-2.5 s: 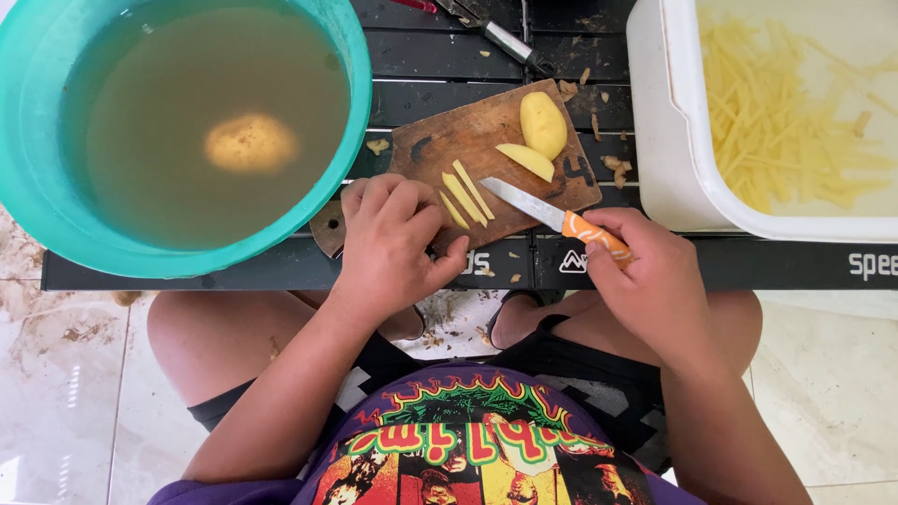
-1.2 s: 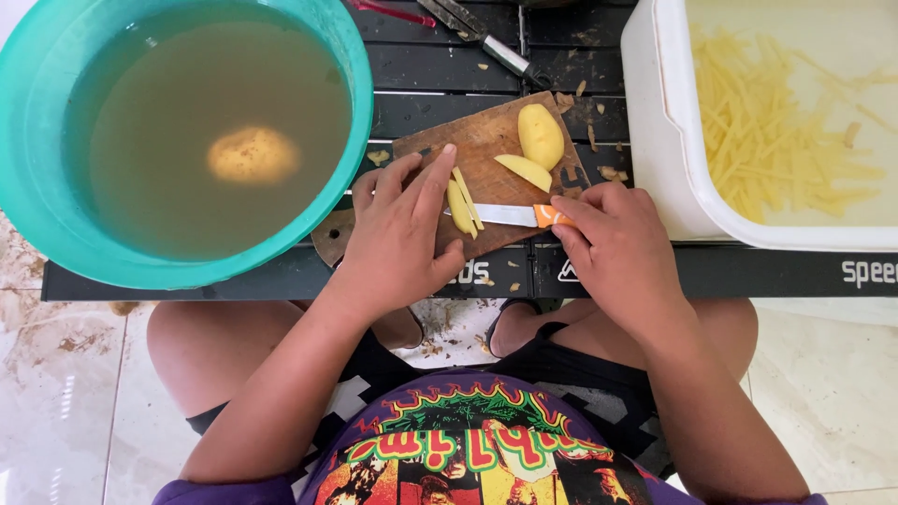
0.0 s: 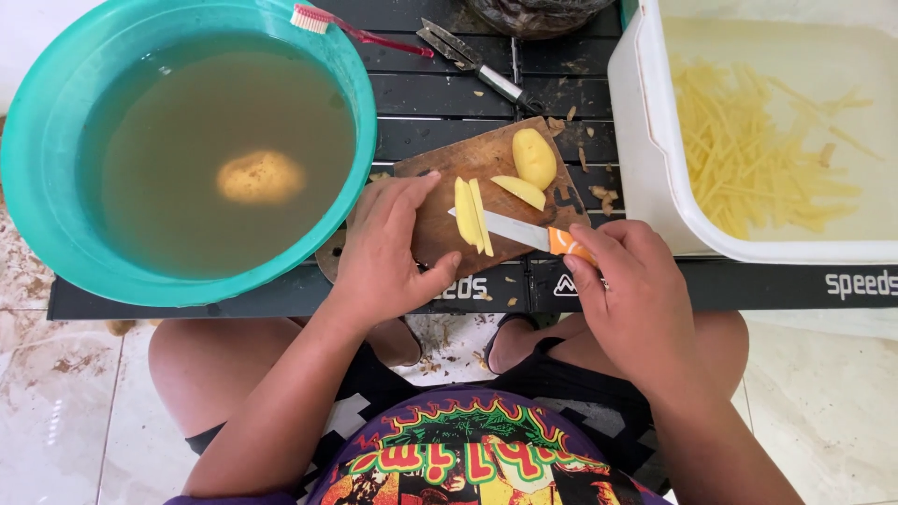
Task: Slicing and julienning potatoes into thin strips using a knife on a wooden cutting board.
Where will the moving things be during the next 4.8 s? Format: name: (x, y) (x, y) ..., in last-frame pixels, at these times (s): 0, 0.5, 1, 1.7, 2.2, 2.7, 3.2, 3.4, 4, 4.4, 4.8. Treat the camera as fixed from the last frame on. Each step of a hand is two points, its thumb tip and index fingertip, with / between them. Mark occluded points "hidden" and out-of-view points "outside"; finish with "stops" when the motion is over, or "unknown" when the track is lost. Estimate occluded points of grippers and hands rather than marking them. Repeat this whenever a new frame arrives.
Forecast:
knife with orange handle: (540, 237) (833, 170) outside (599, 199) (614, 201) (611, 201) (584, 209) (531, 234) (482, 245) stops
bunch of potato strips: (471, 215) (764, 88) hidden hidden hidden hidden hidden hidden hidden hidden hidden
thin sliced potato piece: (521, 192) (521, 192) (521, 192) (521, 192) (526, 195) (514, 205) (457, 233) stops
left hand: (456, 256)/(438, 174) (457, 261)/(446, 196) (459, 262)/(449, 200) (485, 223)/(482, 192) (508, 200)/(514, 178) (493, 191)/(496, 193) (448, 242)/(443, 238) (458, 245)/(448, 233) (461, 241)/(453, 229) stops
right hand: (570, 253)/(574, 226) (861, 218)/(883, 180) outside (614, 232)/(630, 208) (617, 242)/(633, 216) (615, 239)/(629, 214) (592, 241)/(607, 214) (549, 269)/(551, 236) (506, 301)/(497, 260) (511, 305)/(499, 262) (513, 317)/(501, 264)

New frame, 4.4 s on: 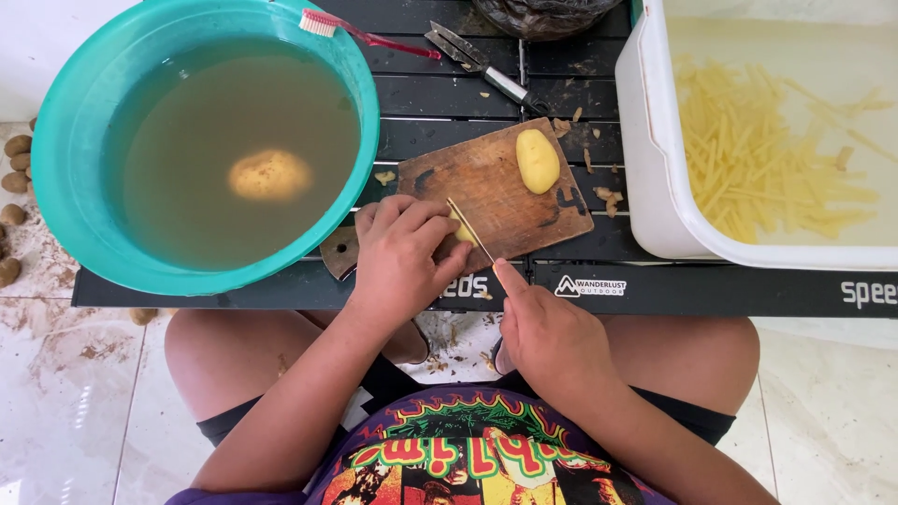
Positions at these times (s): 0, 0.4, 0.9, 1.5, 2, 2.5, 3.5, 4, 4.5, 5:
knife with orange handle: (484, 250) (483, 251) (483, 247) (486, 245) (503, 240) (484, 248) (509, 239) (499, 239) stops
left hand: (463, 240)/(454, 229) (464, 239)/(454, 229) (464, 238)/(457, 228) (465, 239)/(455, 221) (464, 239)/(459, 209) (461, 241)/(466, 214) (464, 243)/(471, 222) stops
right hand: (510, 305)/(499, 262) (512, 317)/(502, 264) (506, 308)/(496, 261) (504, 290)/(504, 246) (525, 274)/(518, 236) (516, 290)/(501, 253) (534, 289)/(524, 243) (523, 291)/(513, 247) stops

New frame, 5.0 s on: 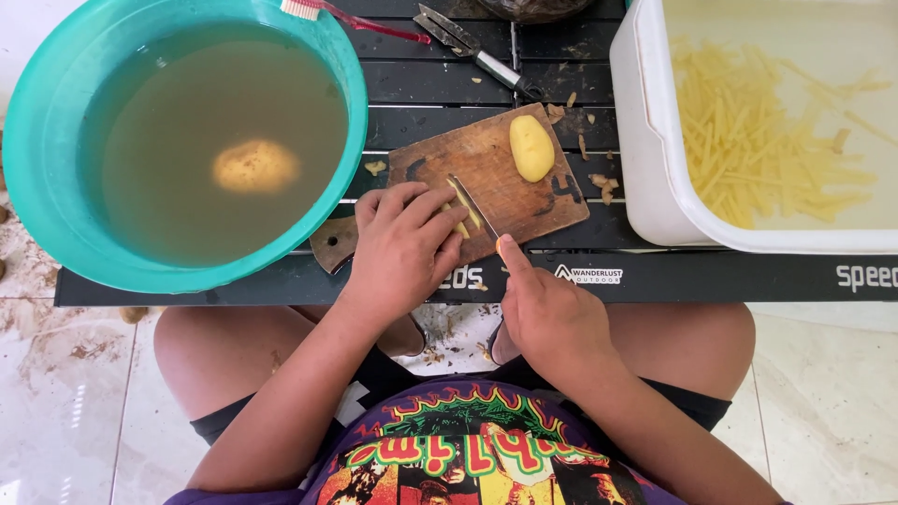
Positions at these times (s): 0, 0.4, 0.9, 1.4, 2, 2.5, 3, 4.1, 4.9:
knife with orange handle: (490, 229) (490, 228) (489, 225) (484, 229) (497, 229) (480, 233) (477, 244) (471, 244) (465, 238)
left hand: (459, 233)/(467, 213) (460, 233)/(467, 213) (461, 233)/(467, 211) (458, 234)/(462, 212) (452, 233)/(447, 197) (456, 229)/(448, 224) (453, 227)/(448, 224) (451, 222)/(448, 227) (451, 225)/(443, 220)
right hand: (516, 286)/(506, 242) (513, 289)/(504, 243) (513, 285)/(505, 236) (517, 281)/(500, 242) (516, 275)/(509, 229) (510, 293)/(494, 247) (508, 305)/(486, 259) (504, 305)/(482, 260) (494, 303)/(476, 251)

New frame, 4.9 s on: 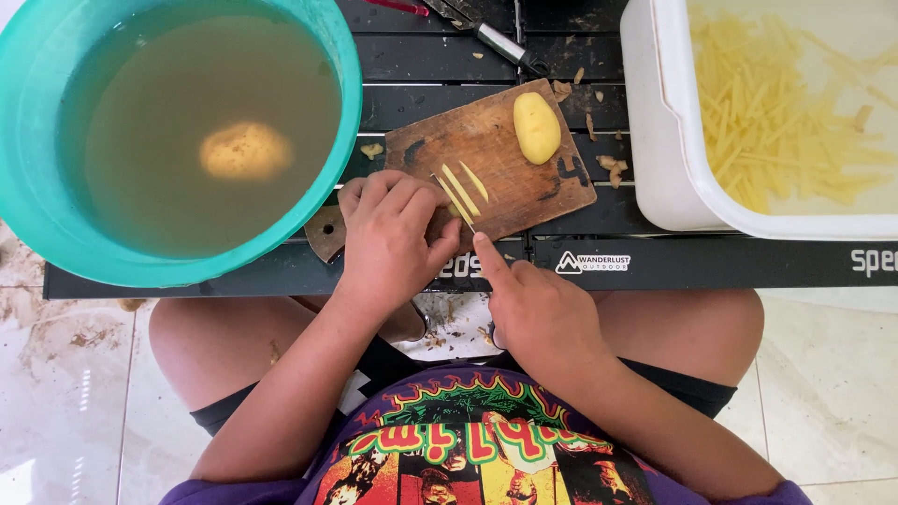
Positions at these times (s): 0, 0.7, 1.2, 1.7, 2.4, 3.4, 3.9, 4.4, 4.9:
knife with orange handle: (467, 224) (482, 220) (527, 203) (539, 215) (537, 211) (630, 203) outside (669, 189) (605, 184)
thin sliced potato piece: (457, 194) (465, 191) (471, 187) (468, 188) (459, 196) (558, 141) hidden hidden hidden
left hand: (453, 211)/(444, 206) (446, 219)/(439, 192) (466, 224)/(475, 203) (460, 219)/(461, 208) (449, 220)/(446, 209) (443, 224)/(434, 180) (447, 226)/(437, 187) (469, 222)/(461, 178) (541, 177)/(538, 94)
right hand: (498, 291)/(479, 238) (510, 279)/(496, 226) (547, 250)/(546, 210) (579, 234)/(563, 206) (566, 223)/(562, 201) (671, 241)/(678, 203) outside (677, 235)/(706, 182) (609, 218)/(635, 193)

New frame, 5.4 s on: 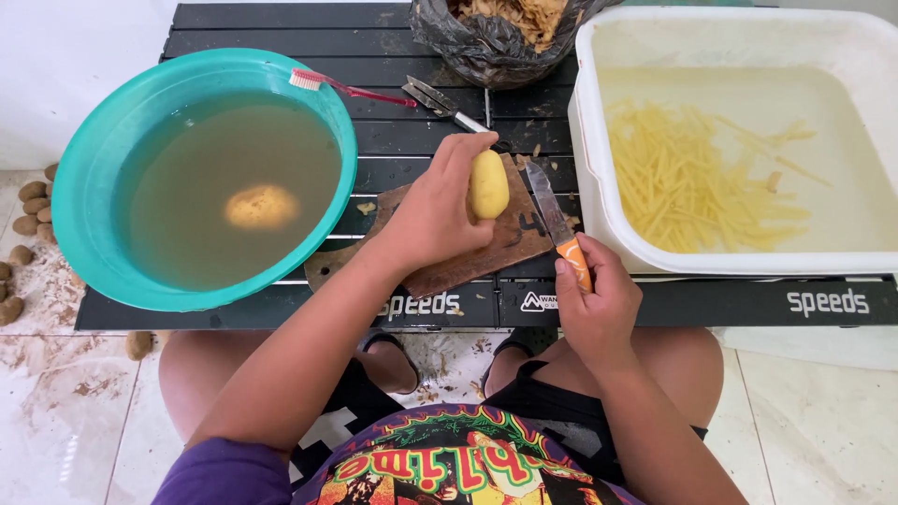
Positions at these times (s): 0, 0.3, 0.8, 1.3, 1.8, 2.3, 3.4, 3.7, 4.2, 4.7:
knife with orange handle: (560, 233) (555, 240) (505, 259) (519, 248) (509, 257) (522, 242) (526, 240) (532, 242) (531, 239) (478, 240)
peeled potato half: (488, 184) (456, 198) (446, 205) (447, 208) (446, 209) (445, 213) (399, 189) (440, 217) (448, 225) (452, 224)
left hand: (485, 223)/(494, 137) (462, 241)/(453, 158) (444, 241)/(444, 158) (442, 244)/(446, 163) (444, 244)/(447, 162) (449, 249)/(452, 171) (370, 198)/(405, 151) (451, 254)/(426, 171) (466, 261)/(433, 180) (454, 250)/(442, 207)
right hand: (568, 262)/(585, 240) (553, 271)/(571, 250) (513, 288)/(514, 273) (518, 279)/(523, 258) (516, 280)/(522, 260) (521, 273)/(531, 253) (525, 272)/(536, 249) (537, 270)/(545, 249) (542, 270)/(549, 246) (498, 287)/(495, 255)

